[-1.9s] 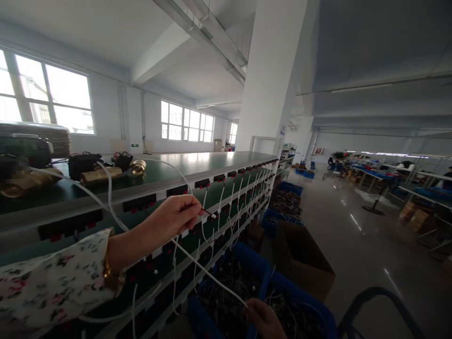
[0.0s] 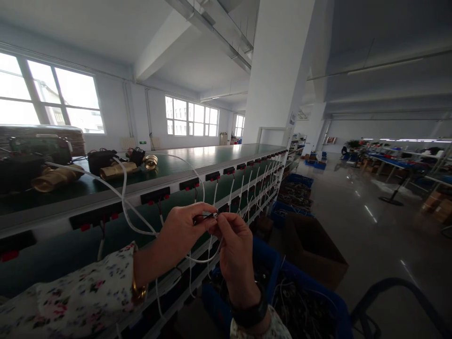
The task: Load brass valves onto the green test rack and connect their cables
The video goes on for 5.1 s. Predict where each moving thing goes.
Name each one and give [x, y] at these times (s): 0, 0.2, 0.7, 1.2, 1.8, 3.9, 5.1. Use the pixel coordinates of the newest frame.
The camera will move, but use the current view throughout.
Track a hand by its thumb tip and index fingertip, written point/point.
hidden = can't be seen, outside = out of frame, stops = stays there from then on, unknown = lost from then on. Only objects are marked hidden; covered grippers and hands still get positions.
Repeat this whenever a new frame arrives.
white valve cable: [152, 230] [153, 229] [188, 247] [189, 245] [188, 247] hidden hidden
white valve cable: [131, 224] [131, 224] [124, 224] [124, 227] [124, 228] [150, 242] [136, 188]
white valve cable: [196, 173] [196, 173] [196, 173] [196, 173] [196, 173] [196, 173] [231, 221]
left hand: [215, 221]/[217, 216] [216, 216]/[216, 218] [209, 213]/[209, 217] [209, 215]/[209, 218] [207, 217]/[207, 219] [118, 166]/[113, 159] [240, 217]/[240, 223]
right hand: [220, 216]/[219, 220] [221, 216]/[219, 219] [216, 221]/[214, 225] [213, 224]/[210, 225] [209, 226]/[208, 228] [203, 259]/[197, 275] [270, 271]/[267, 273]

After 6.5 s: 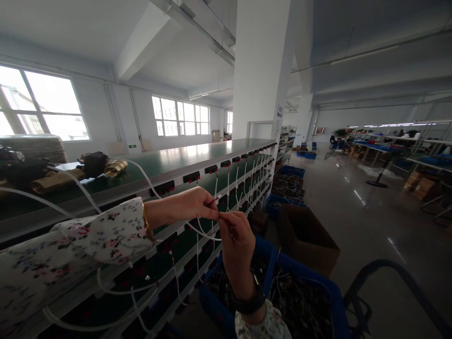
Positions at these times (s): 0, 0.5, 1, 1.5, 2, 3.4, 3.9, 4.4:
white valve cable: [93, 203] [95, 207] [102, 215] [103, 214] [103, 216] [104, 215] stops
white valve cable: [191, 226] [164, 205] [162, 208] [161, 210] [161, 211] [161, 210] [161, 213] [160, 216]
left hand: [221, 217]/[214, 220] [220, 215]/[208, 229] [219, 220]/[218, 221] [215, 222]/[219, 220] [208, 224]/[218, 217] [210, 228]/[213, 233] [210, 230]/[213, 235] [210, 237]/[211, 242]
right hand: [222, 221]/[218, 217] [232, 208]/[231, 211] [224, 212]/[222, 216] [226, 214]/[224, 218] [227, 221]/[226, 223] [217, 231]/[217, 233] [217, 234]/[217, 238] [214, 237]/[214, 239]

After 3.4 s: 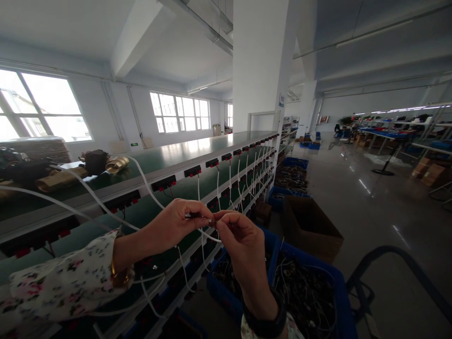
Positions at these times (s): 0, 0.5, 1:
left hand: [212, 221]/[215, 226] [212, 222]/[215, 228] [212, 229]/[214, 235]

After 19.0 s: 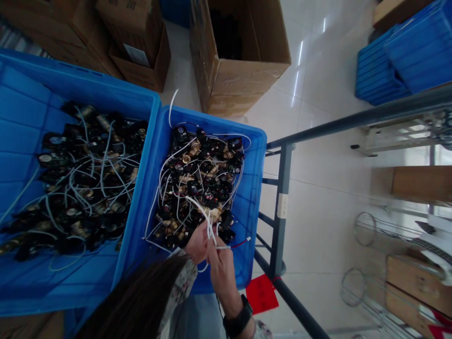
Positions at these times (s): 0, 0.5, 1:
bunch of brass valves with white cables: [211, 217] [211, 218] [204, 233]
right hand: [210, 240]/[201, 244] [207, 259]/[201, 251] [200, 296]/[192, 299]

